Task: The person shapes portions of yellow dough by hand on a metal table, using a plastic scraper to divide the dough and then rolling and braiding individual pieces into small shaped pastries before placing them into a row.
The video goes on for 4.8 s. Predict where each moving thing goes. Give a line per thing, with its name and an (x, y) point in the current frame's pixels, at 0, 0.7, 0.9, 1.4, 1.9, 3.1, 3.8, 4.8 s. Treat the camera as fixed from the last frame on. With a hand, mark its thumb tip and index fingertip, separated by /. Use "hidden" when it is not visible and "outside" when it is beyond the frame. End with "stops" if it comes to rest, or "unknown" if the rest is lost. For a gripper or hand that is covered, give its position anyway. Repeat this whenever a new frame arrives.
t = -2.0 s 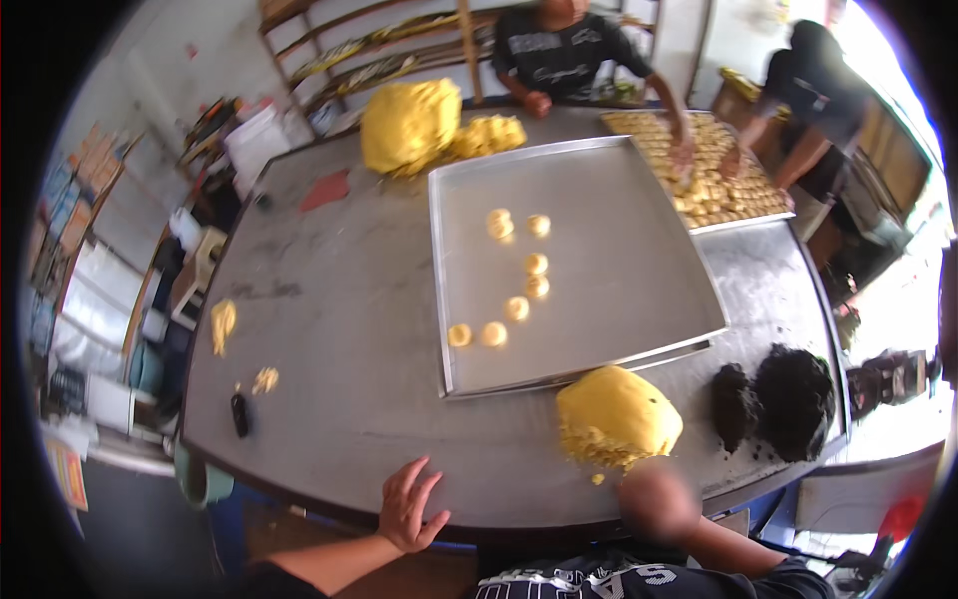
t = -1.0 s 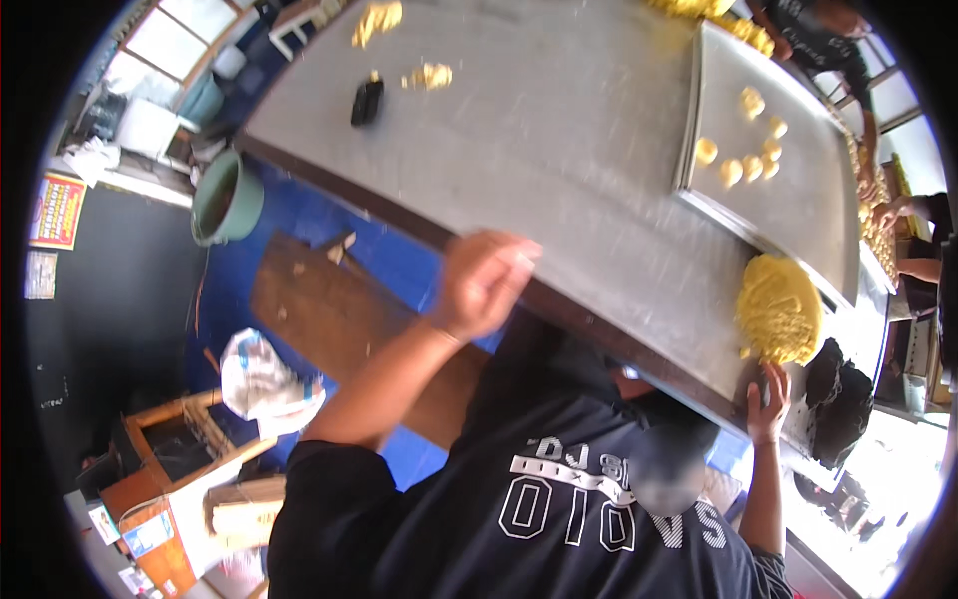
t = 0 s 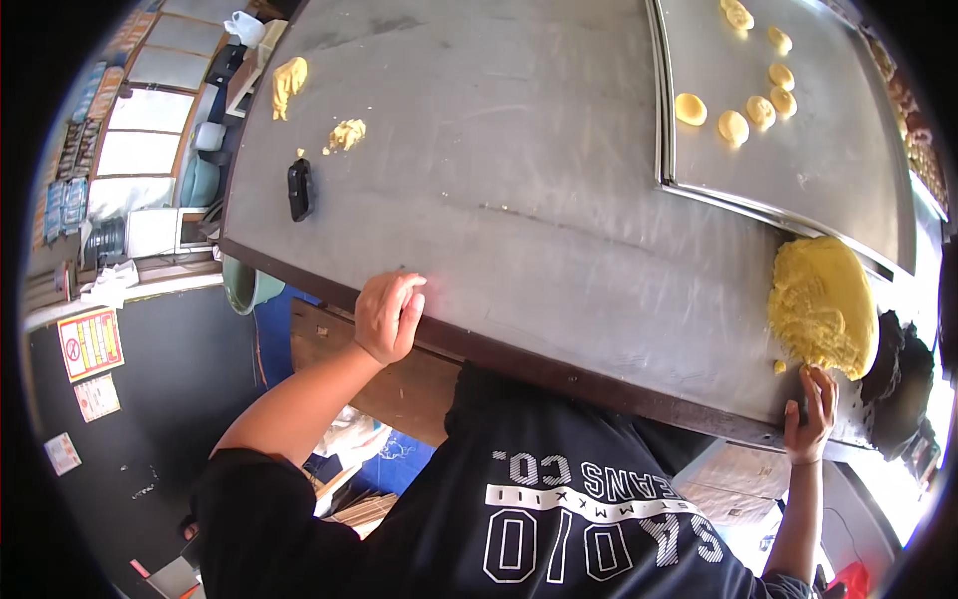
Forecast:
red plastic dough scraper: outside outside outside outside outside outside outside (489, 127)
left hand: (418, 297)/(419, 284) (322, 234)/(289, 231) (317, 198)/(259, 200) (296, 188)/(274, 178) (294, 136)/(294, 134) outside outside (406, 142)/(424, 108)
right hand: (793, 401)/(806, 372) (798, 365)/(810, 350) (794, 362)/(802, 349) (796, 363)/(801, 349) (776, 368)/(782, 359) (766, 385)/(784, 368) (751, 391)/(778, 380) (765, 367)/(779, 358)

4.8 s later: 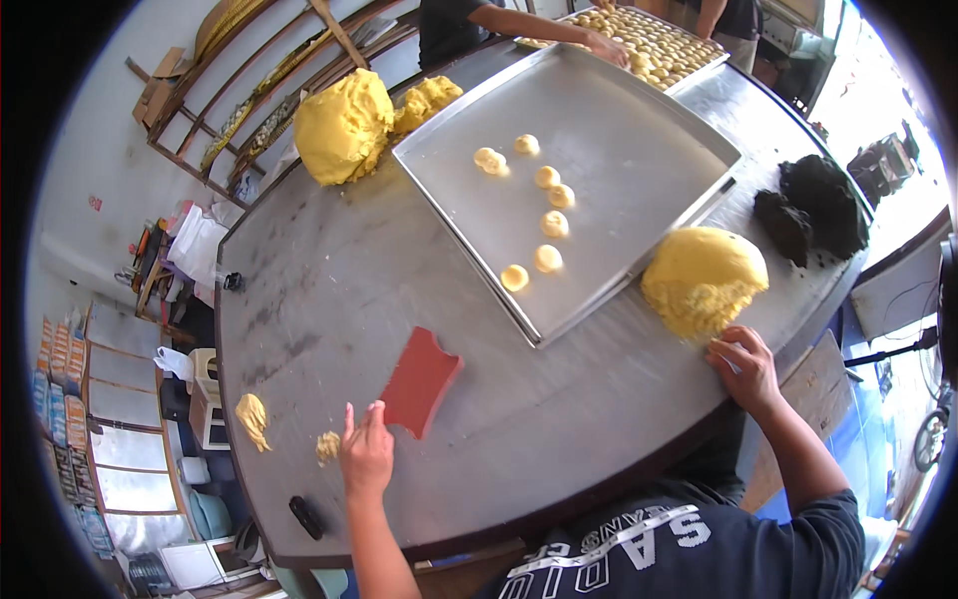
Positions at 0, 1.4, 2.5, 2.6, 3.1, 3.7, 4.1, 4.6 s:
red plastic dough scraper: (419, 382) (488, 421) (713, 375) (721, 381) (728, 381) (744, 405) (722, 387) (715, 394)
left hand: (375, 426)/(370, 398) (449, 443)/(444, 425) (672, 391)/(671, 372) (683, 395)/(688, 373) (698, 394)/(712, 365) (712, 421)/(727, 387) (693, 405)/(706, 369) (695, 406)/(695, 388)
right hand: (714, 357)/(716, 342) (715, 359)/(712, 347) (753, 311)/(707, 295) (759, 313)/(707, 296) (766, 359)/(720, 315) (738, 312)/(715, 297) (721, 329)/(699, 304) (722, 346)/(732, 309)

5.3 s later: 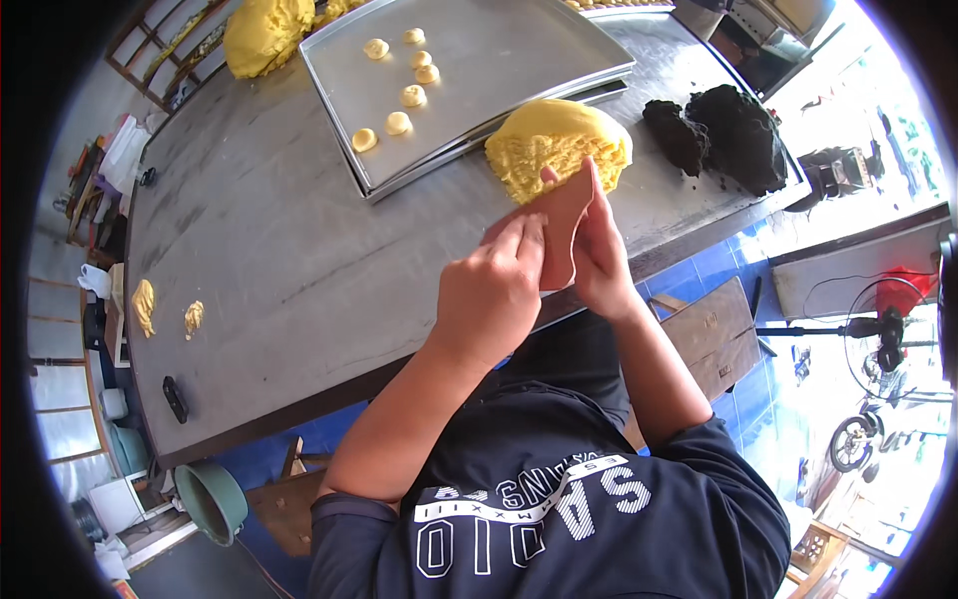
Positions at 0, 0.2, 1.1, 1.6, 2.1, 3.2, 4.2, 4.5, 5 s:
red plastic dough scraper: (554, 225) (538, 226) (521, 216) (526, 232) (509, 209) (557, 254) (456, 225) (446, 204) (392, 205)
left hand: (520, 255)/(530, 219) (515, 260)/(527, 221) (515, 254)/(519, 211) (506, 254)/(521, 212) (506, 241)/(510, 196) (538, 284)/(555, 241) (459, 236)/(459, 218) (459, 213)/(453, 201) (394, 203)/(388, 200)
right hand: (561, 243)/(588, 162) (601, 216)/(620, 149) (651, 200)/(595, 154) (644, 193)/(589, 151) (629, 191)/(571, 153) (581, 176)/(538, 160) (517, 238)/(501, 216) (531, 174)/(508, 151) (536, 215)/(526, 204)

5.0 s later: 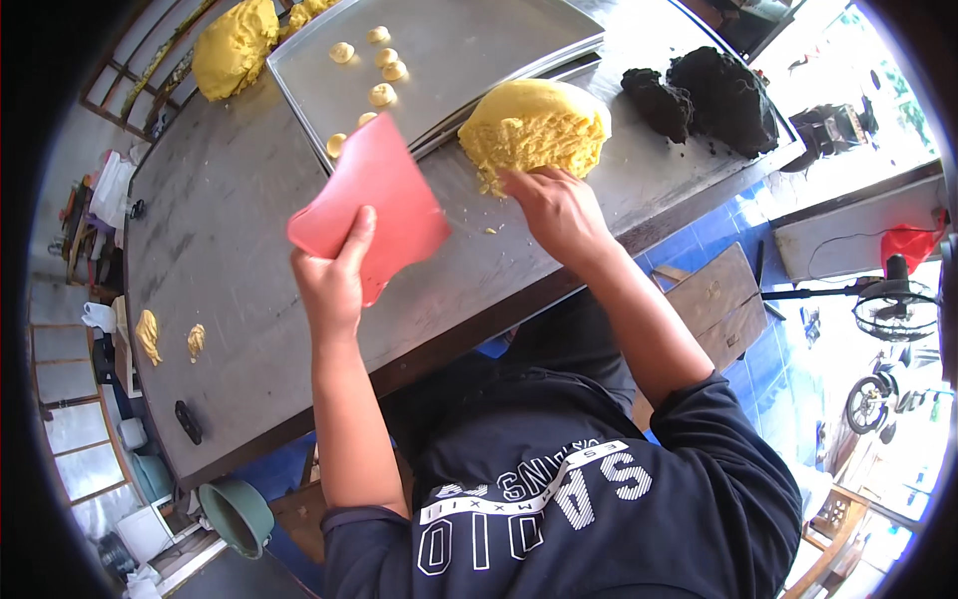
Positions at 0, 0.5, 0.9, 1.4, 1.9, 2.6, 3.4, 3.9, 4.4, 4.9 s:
red plastic dough scraper: (371, 207) (364, 265) (452, 175) (433, 227) (501, 194) (244, 259) (233, 251) stops
left hand: (367, 207)/(362, 204) (326, 264)/(337, 248) (384, 224)/(449, 210) (272, 347)/(273, 349) (387, 299)/(366, 274) (223, 293)/(239, 286) (148, 297)/(156, 327) (148, 334)/(150, 337) (151, 323)/(152, 347) (167, 325)/(150, 312)
right hand: (517, 200)/(506, 190) (519, 210)/(515, 187) (493, 214)/(460, 161) (437, 256)/(398, 210) (533, 222)/(495, 190) (526, 239)/(511, 203) (588, 214)/(583, 191) (580, 218)/(574, 194) (589, 213)/(586, 186) (587, 213)/(585, 186)

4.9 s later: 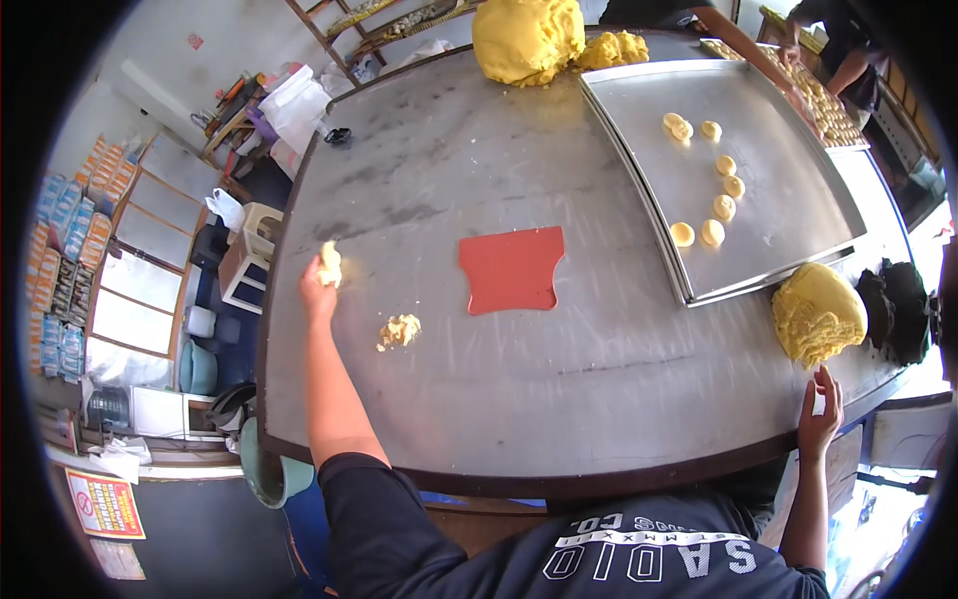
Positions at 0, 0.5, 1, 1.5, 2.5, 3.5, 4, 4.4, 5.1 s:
red plastic dough scraper: (512, 270) (512, 270) (512, 270) (512, 270) (505, 248) (558, 397) (537, 410) (576, 407) (565, 369)
small portion of yellow dough: (329, 265) (531, 347) (586, 402) (585, 390) (583, 392) (567, 407) (572, 388) (570, 411) (581, 399)
left hand: (334, 276)/(319, 251) (515, 366)/(501, 333) (634, 385)/(623, 330) (556, 388)/(509, 370) (557, 398)/(526, 371) (532, 400)/(522, 392) (538, 402)/(525, 398) (546, 401)/(526, 388) (557, 399)/(538, 386)
right hand: (815, 387)/(824, 366) (816, 380)/(822, 364) (811, 386)/(820, 367) (678, 366)/(671, 349) (529, 288)/(489, 259) (600, 401)/(592, 374) (565, 424)/(565, 410) (604, 405)/(613, 378) (595, 384)/(594, 362)

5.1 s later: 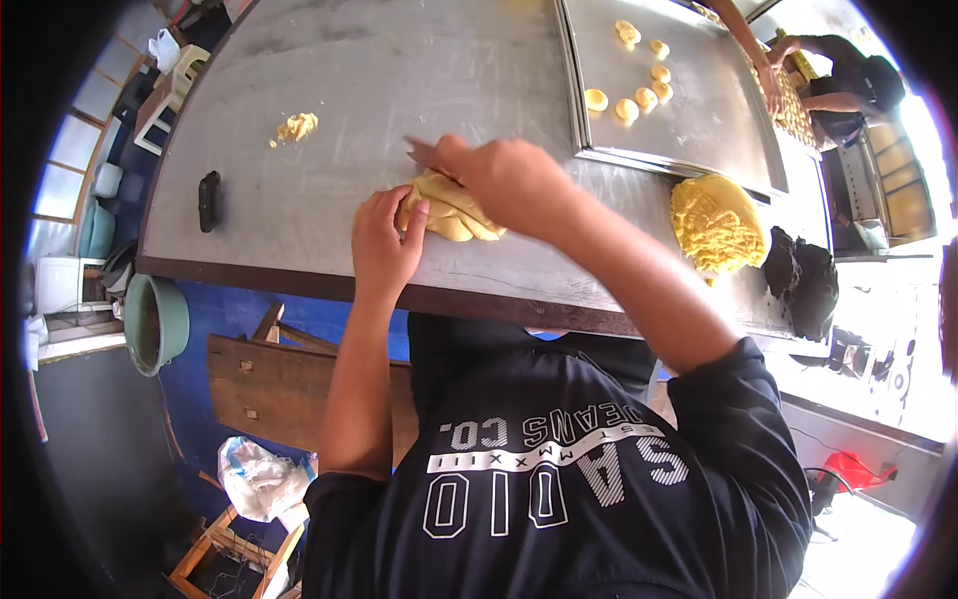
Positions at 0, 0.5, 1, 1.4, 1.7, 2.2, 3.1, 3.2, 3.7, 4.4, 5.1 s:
red plastic dough scraper: (439, 159) (443, 88) (401, 100) stops
small portion of yellow dough: (449, 208) (472, 198) (374, 212) stops
strip of yellow dough: hidden hidden (506, 227) (515, 208) (516, 176) (524, 180) (561, 268) (545, 221) (537, 278) (533, 324) (528, 328)
left hand: (425, 205)/(409, 191) (464, 196)/(429, 179) (370, 190)/(350, 168) (494, 213)/(487, 180) (532, 196)/(519, 141) (506, 161)/(488, 111) (529, 266)/(540, 221) (531, 178)/(536, 131) (630, 285)/(629, 251) (486, 282)/(511, 302) (492, 303)/(520, 314)
right hand: (466, 183)/(470, 157) (451, 80)/(463, 74) (482, 198)/(481, 177) (504, 237)/(520, 196) (471, 210)/(474, 153) (486, 187)/(498, 133) (575, 282)/(605, 238) (576, 225)/(612, 187) (639, 276)/(642, 248) (546, 301)/(545, 270) (511, 323)/(506, 297)

